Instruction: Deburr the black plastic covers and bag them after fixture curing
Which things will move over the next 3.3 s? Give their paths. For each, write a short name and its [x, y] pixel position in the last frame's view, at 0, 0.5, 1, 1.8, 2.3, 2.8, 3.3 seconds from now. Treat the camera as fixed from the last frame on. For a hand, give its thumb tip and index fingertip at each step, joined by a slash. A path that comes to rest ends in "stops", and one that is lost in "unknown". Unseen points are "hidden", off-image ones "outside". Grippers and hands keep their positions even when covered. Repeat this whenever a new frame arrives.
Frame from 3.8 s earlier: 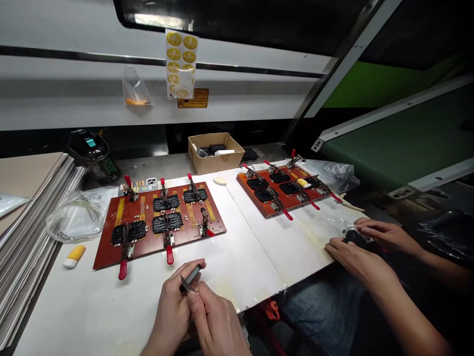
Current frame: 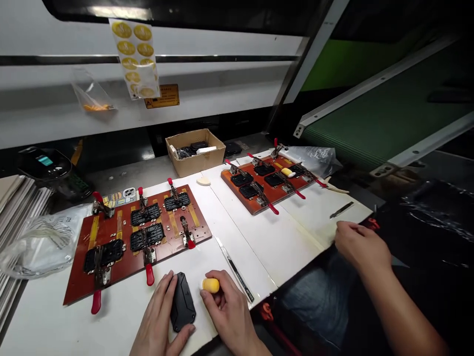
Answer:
yellow and white wiping tool: [210, 285] [184, 300] [187, 316] [185, 269] [187, 319] [186, 328] [184, 310]
right hand: [206, 288]/[205, 279] [190, 308]/[185, 295] [202, 320]/[189, 311] [193, 277]/[186, 270] [202, 319]/[190, 320] [203, 319]/[191, 319] [192, 312]/[192, 315]

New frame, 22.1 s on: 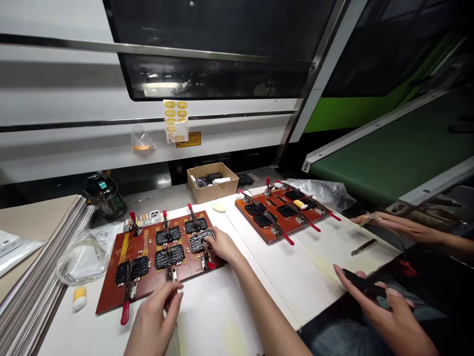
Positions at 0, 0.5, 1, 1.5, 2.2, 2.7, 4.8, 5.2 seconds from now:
metal utility knife: hidden hidden [243, 282] [243, 282] [243, 282] [243, 282] [245, 284] [254, 296]
red-handled toggle clamp: [172, 275] [172, 275] [172, 275] [172, 275] [172, 275] [150, 282] [167, 283] [167, 283]
left hand: [184, 286]/[187, 284] [198, 251]/[198, 240] [197, 252]/[198, 240] [198, 252]/[196, 243] [158, 265]/[166, 246] [162, 261]/[166, 252] unknown

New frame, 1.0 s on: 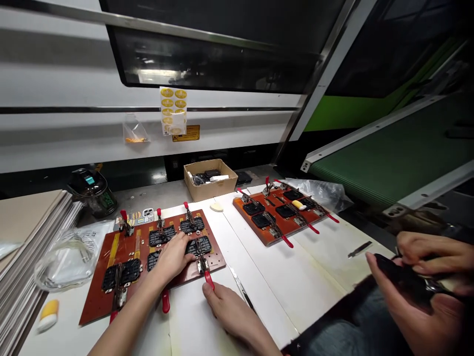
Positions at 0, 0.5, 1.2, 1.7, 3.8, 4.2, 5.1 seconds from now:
black plastic cover: [155, 260] [155, 260] [155, 260] [156, 260] hidden hidden outside
metal utility knife: [243, 291] [243, 291] [243, 291] [243, 291] [242, 288] [251, 300] outside
red-handled toggle clamp: [166, 301] [166, 301] [166, 301] [138, 297] [159, 292] stops
left hand: [192, 254]/[194, 241] [193, 254]/[192, 245] [150, 268]/[159, 248] [155, 265]/[159, 254] unknown
right hand: [207, 278]/[211, 304] [206, 281]/[213, 299] [171, 295]/[174, 314] [144, 323]/[148, 288] [242, 271]/[243, 278] [241, 282]/[244, 293] outside

